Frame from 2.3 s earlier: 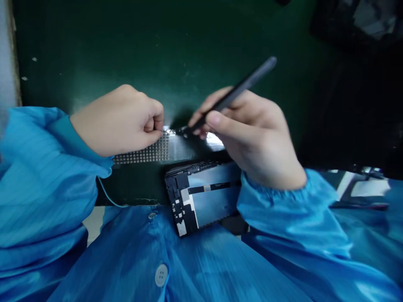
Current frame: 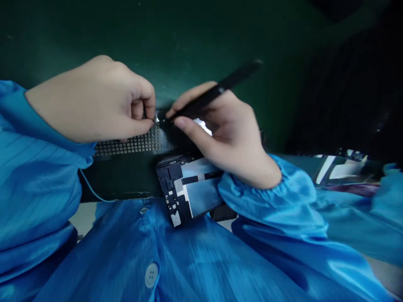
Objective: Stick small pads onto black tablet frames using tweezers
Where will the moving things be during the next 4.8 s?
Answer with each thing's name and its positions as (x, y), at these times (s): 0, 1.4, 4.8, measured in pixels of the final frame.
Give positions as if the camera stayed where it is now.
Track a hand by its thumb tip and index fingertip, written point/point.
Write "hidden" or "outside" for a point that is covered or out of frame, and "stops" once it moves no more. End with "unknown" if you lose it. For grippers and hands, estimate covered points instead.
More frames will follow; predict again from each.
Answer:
black tweezers: (212, 93) (233, 99) (295, 222)
black tablet frame: (193, 186) (193, 186) (217, 173)
left hand: (159, 118)/(143, 124) (160, 118)/(141, 121) (215, 195)/(198, 136)
right hand: (174, 128)/(177, 119) (187, 132)/(187, 123) (262, 211)/(265, 213)

